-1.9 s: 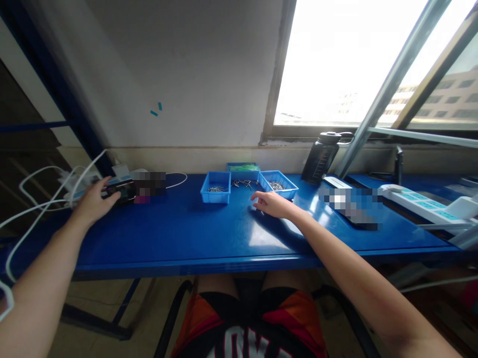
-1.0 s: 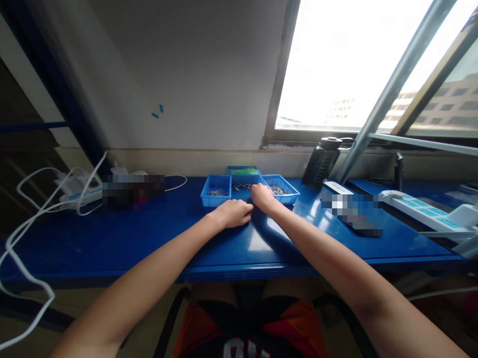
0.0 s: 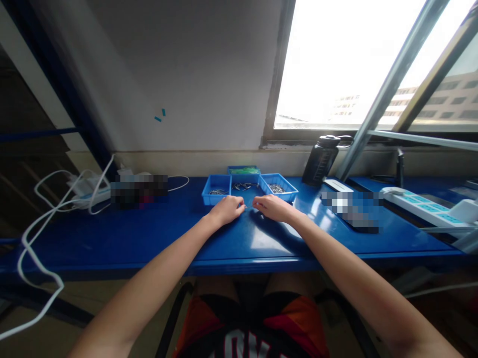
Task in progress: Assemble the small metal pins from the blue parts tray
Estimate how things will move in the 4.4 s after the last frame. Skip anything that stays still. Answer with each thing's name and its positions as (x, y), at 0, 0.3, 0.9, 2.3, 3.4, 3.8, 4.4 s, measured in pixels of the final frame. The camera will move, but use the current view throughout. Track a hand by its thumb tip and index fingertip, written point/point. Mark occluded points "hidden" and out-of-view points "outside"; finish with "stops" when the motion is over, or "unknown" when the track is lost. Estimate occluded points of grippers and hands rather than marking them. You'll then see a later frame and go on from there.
left hand: (246, 207)/(244, 209) (246, 209)/(246, 211) (250, 205)/(252, 204) (245, 207)/(244, 205) (251, 203)/(252, 203) (250, 205)/(249, 203) (249, 206)/(248, 205)

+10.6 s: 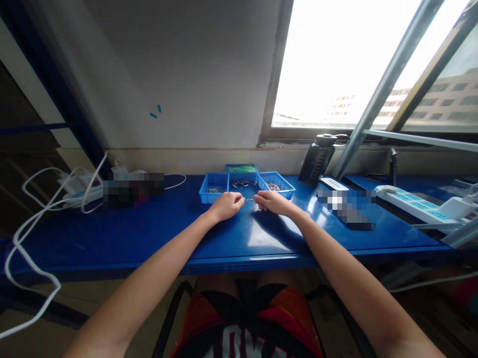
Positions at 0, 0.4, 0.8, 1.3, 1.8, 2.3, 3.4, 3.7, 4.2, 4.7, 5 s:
left hand: (245, 199)/(241, 206) (246, 200)/(243, 207) (247, 205)/(245, 209) (245, 202)/(245, 205) (250, 204)/(253, 201) (246, 201)/(245, 202) (244, 199)/(242, 199) stops
right hand: (254, 197)/(258, 205) (254, 199)/(256, 204) (251, 199)/(249, 199) (255, 197)/(252, 197) (252, 206)/(253, 209) (254, 200)/(254, 201) (253, 203)/(250, 198) (252, 206)/(250, 204) (252, 206)/(249, 207) (258, 201)/(252, 201) (257, 204)/(250, 206)

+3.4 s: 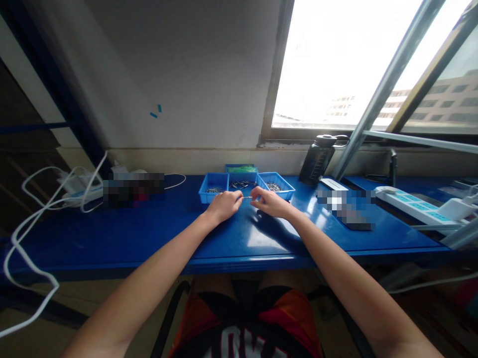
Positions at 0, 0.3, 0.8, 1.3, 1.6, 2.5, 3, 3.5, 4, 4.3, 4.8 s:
right hand: (252, 203)/(250, 198) (252, 206)/(250, 204) (251, 206)/(249, 207) (257, 201)/(251, 201) (257, 204)/(249, 206) (253, 197)/(249, 191) (244, 192)/(241, 191) (246, 191)/(242, 191) (246, 203)/(244, 203) (250, 201)/(248, 203) (253, 203)/(251, 206)

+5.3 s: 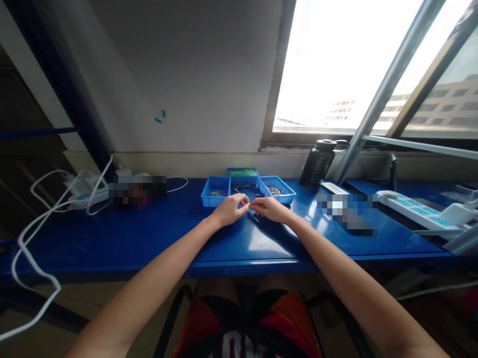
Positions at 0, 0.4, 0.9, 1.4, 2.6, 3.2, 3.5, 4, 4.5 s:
left hand: (249, 205)/(250, 205) (250, 208)/(247, 209) (245, 206)/(243, 208) (250, 204)/(250, 206) (248, 207)/(246, 207) (245, 204)/(243, 206) (244, 204)/(242, 207) (244, 203)/(241, 207) (249, 204)/(249, 204)

